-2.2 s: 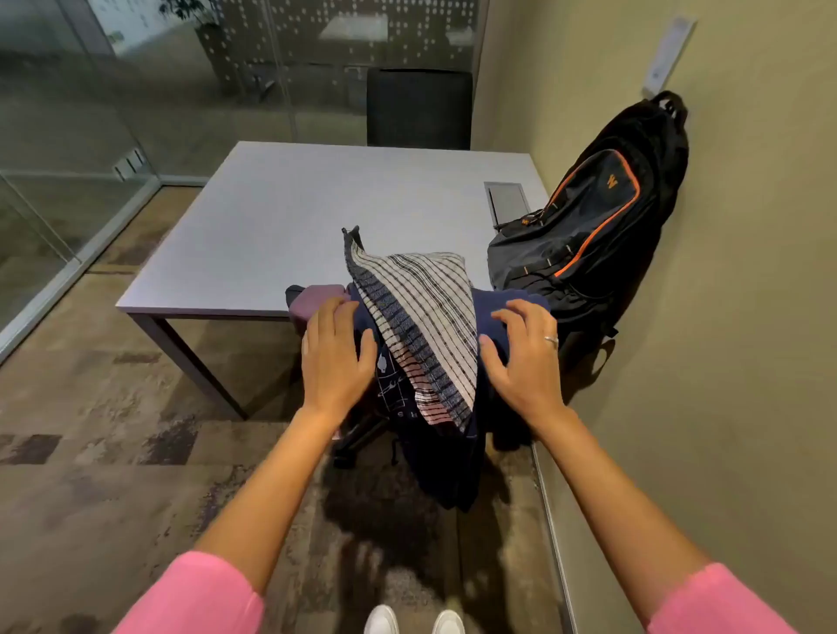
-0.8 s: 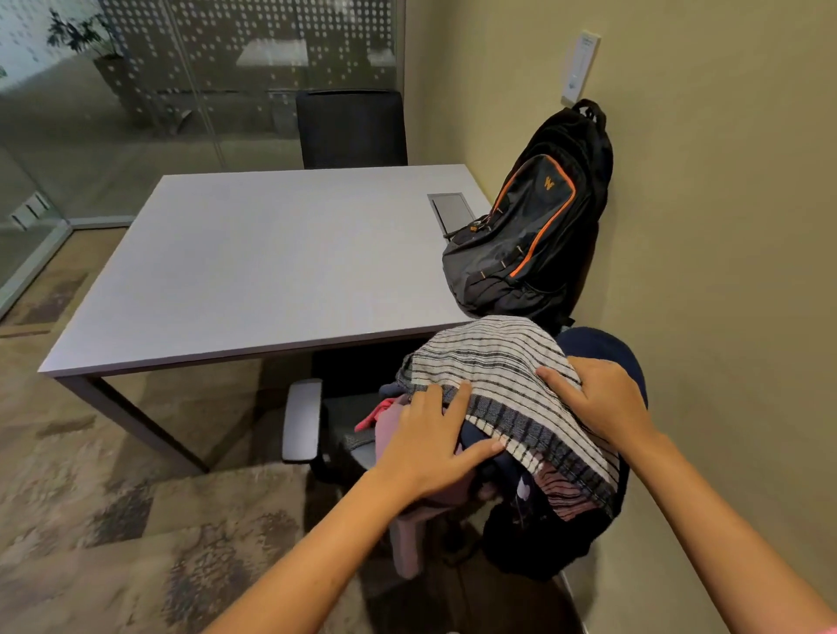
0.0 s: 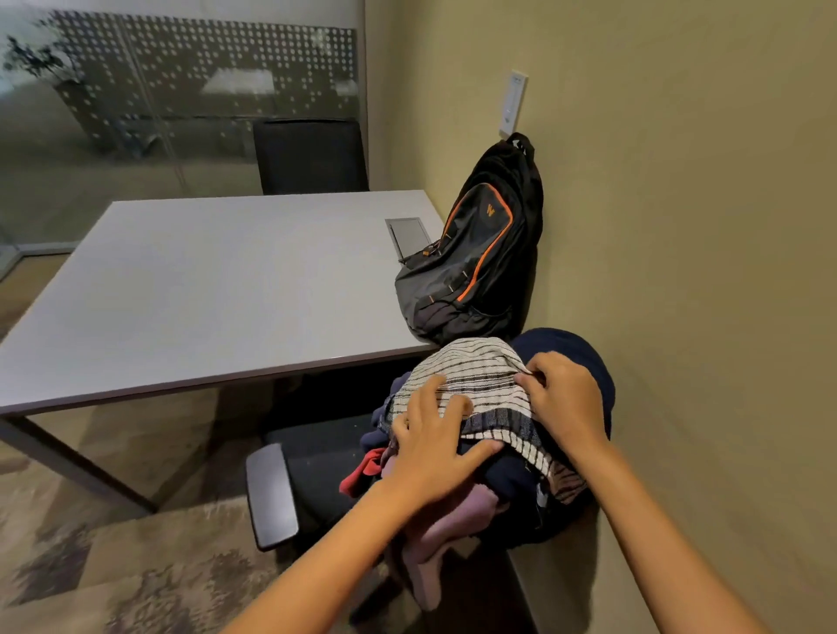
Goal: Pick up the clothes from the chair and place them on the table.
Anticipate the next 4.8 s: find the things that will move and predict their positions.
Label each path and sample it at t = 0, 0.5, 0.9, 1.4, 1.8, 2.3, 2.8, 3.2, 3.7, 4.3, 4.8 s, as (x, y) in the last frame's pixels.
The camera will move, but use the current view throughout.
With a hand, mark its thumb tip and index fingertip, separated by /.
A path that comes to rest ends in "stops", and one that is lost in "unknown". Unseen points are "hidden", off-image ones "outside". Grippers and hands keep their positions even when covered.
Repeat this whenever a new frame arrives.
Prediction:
black-and-white striped cloth: (481, 392) (445, 378) (361, 396) (307, 365) (356, 370) (356, 374) (370, 374) (333, 352) (348, 370) (319, 327) (288, 323)
navy blue sweatshirt: (569, 405) (569, 405) (520, 393) (451, 406) (410, 378) (411, 371) (439, 363) (396, 315) (403, 328) (393, 289) (343, 285)
black swivel chair with armrests: (353, 471) (348, 504) stops
left hand: (500, 443)/(469, 405) (401, 343)/(401, 306) (317, 377)/(335, 375) (275, 346)/(289, 319) (366, 369)/(367, 281) (383, 336)/(385, 323) (402, 336)/(401, 321) (386, 337)/(406, 251) (404, 316)/(415, 298) (358, 269)/(360, 243) (320, 256)/(310, 234)
right hand: (516, 373)/(527, 377) (445, 350)/(459, 331) (477, 402)/(499, 371) (485, 354)/(485, 342) (389, 306)/(386, 288) (397, 408)/(466, 344) (520, 412)/(522, 382) (433, 276)/(427, 262) (407, 320)/(441, 292) (481, 335)/(488, 319) (391, 345)/(415, 333)

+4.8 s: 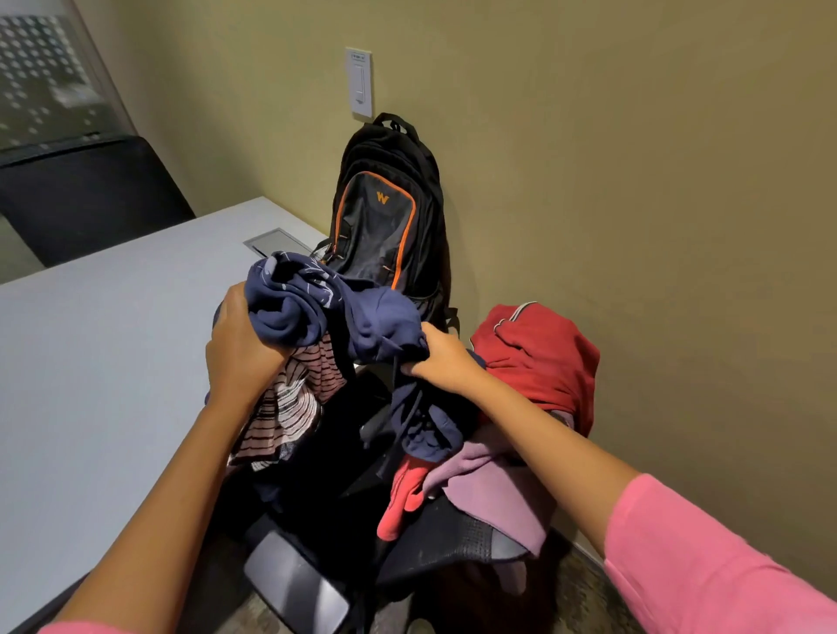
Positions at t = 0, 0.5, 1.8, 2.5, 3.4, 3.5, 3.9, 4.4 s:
black-and-white striped cloth: (290, 405) (320, 395) (336, 391) (12, 471) outside outside outside outside
navy blue sweatshirt: (353, 333) (369, 345) (355, 330) (54, 376) outside outside outside outside
red garment: (530, 359) (518, 366) (418, 257) (57, 321) outside outside outside outside
mauve garment: (494, 481) (494, 481) (487, 319) (165, 367) outside outside outside outside
left hand: (294, 314)/(265, 293) (325, 307)/(292, 285) (368, 332)/(375, 294) (29, 361)/(10, 311) outside outside outside outside
right hand: (405, 369)/(415, 345) (505, 456)/(497, 375) (443, 211)/(425, 214) (47, 236)/(32, 231) outside outside outside outside

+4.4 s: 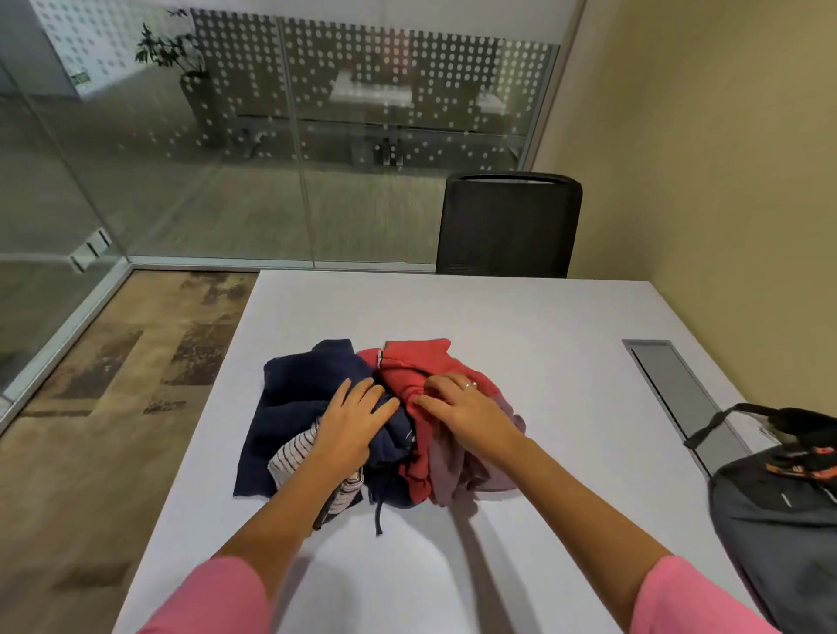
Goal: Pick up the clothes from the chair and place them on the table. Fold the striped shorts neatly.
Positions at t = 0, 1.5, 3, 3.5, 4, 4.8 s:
black-and-white striped cloth: (311, 471) (290, 518) stops
navy blue sweatshirt: (314, 412) (332, 433) (332, 433) (332, 433) (351, 431) (437, 355)
red garment: (418, 386) (430, 384) (467, 423) (587, 410) (643, 385) (616, 449)
mauve garment: (471, 457) (444, 472) (558, 436) (656, 411) (694, 461) (694, 461)
left hand: (359, 459)/(383, 415) (354, 516)/(346, 455) (444, 434)/(423, 383) (419, 459)/(373, 415) (385, 438)/(372, 420) (413, 364)/(392, 344)
right hand: (438, 409)/(421, 393) (457, 372)/(447, 359) (589, 381)/(589, 358) (680, 373)/(685, 353) (516, 447)/(527, 394) (503, 329)/(518, 305)

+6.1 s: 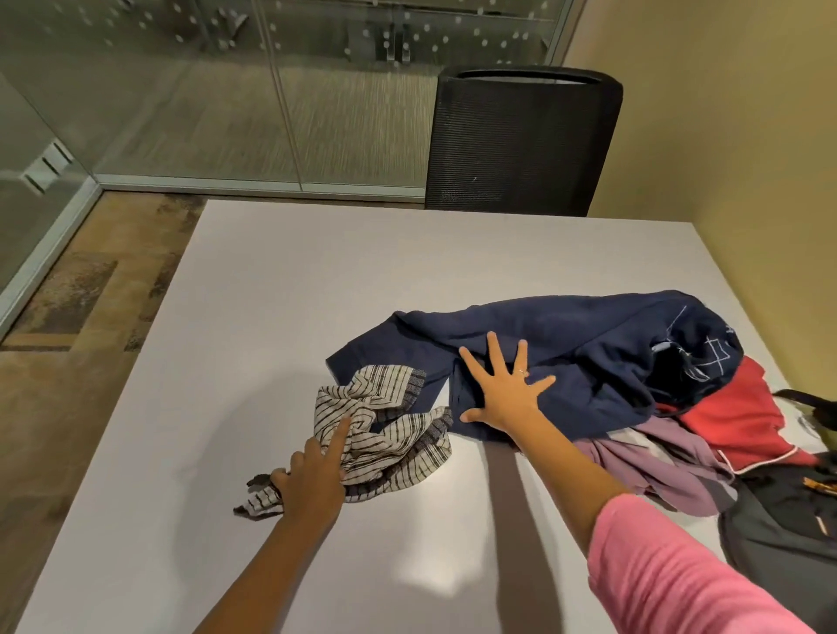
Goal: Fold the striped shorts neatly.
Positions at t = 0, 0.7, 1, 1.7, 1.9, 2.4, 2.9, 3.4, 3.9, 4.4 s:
black-and-white striped cloth: (366, 438) (366, 438) (366, 438) (353, 425) (346, 430) (292, 455) (272, 407) (268, 327) (234, 303) (230, 321)
navy blue sweatshirt: (562, 359) (619, 347) (608, 367) stops
left hand: (336, 464)/(338, 409) (332, 439)/(329, 393) (338, 441)/(323, 400) (325, 548)/(343, 488) (303, 567)/(321, 500) (306, 457)/(317, 435) (150, 358)/(165, 362) outside/(14, 243) outside outside
right hand: (460, 418)/(466, 350) (596, 372)/(594, 346) (520, 396)/(515, 364) (443, 445)/(425, 425) (441, 456)/(432, 447) (319, 450)/(315, 441) (360, 295)/(354, 285) (489, 179)/(486, 165) (564, 133)/(589, 138) (594, 86)/(601, 86)

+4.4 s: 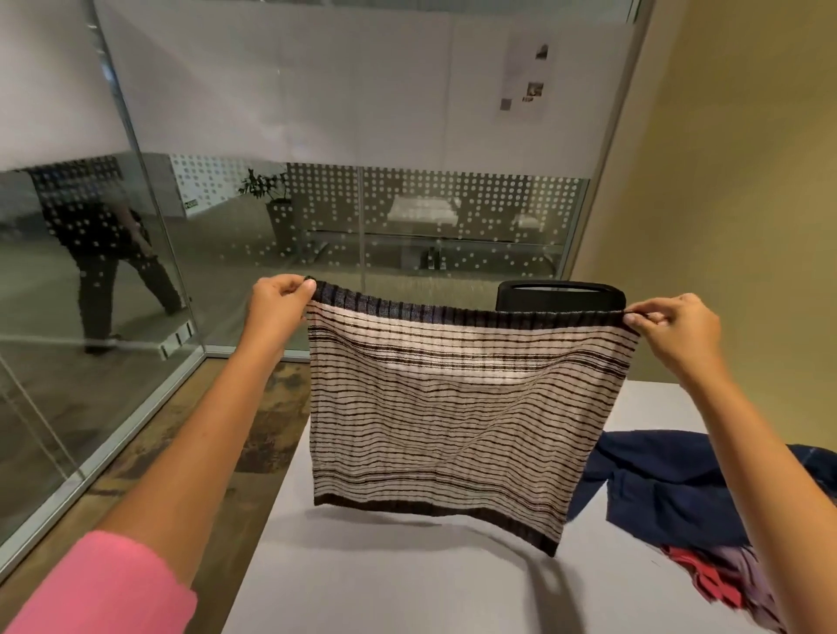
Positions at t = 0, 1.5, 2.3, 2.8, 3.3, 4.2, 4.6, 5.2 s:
black-and-white striped cloth: (458, 412) (466, 410) (455, 429) (441, 452) (454, 459) (466, 400) (446, 397) (493, 432)
left hand: (308, 279)/(312, 282) (328, 363)/(330, 363) (342, 333)/(351, 321) (415, 331)/(407, 313) (453, 331)/(462, 329) (417, 311)/(412, 312) (400, 286)/(393, 278) (494, 316)/(496, 303)
right hand: (628, 311)/(630, 310) (595, 272)/(602, 275) (563, 288)/(561, 287) (511, 340)/(495, 336) (463, 343)/(467, 337) (541, 315)/(543, 299) (529, 312)/(533, 297) (484, 316)/(492, 308)

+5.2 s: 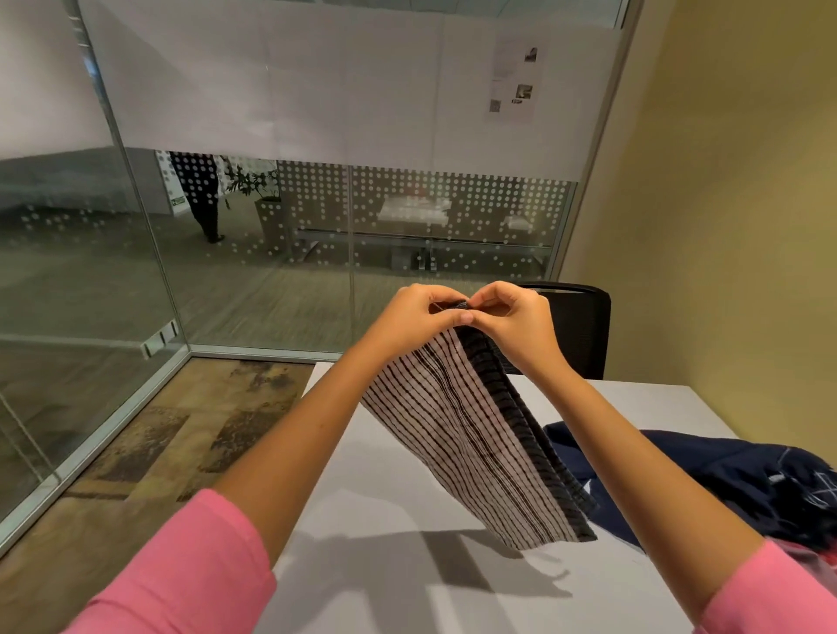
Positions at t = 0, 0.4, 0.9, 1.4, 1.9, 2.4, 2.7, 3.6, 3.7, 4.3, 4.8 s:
black-and-white striped cloth: (471, 431) (430, 442) (400, 383) (394, 376) (390, 340) (430, 355) (435, 367) (440, 465) (437, 472) (434, 491) (415, 561)
left hand: (473, 315)/(475, 302) (469, 303)/(473, 305) (396, 229)/(401, 231) (359, 219)/(364, 224) (286, 193)/(292, 196) (268, 263)/(275, 268) (274, 281)/(282, 277) (280, 416)/(285, 409) (278, 416)/(291, 410) (287, 441)/(293, 442) (257, 619)/(270, 613)
right hand: (462, 314)/(471, 306) (466, 350)/(471, 337) (463, 383)/(464, 378) (471, 404)/(468, 400) (522, 387)/(521, 385) (576, 316)/(571, 317) (583, 315)/(574, 316) (592, 431)/(590, 428) (592, 438)/(586, 436) (576, 456)/(572, 462) (568, 621)/(556, 614)

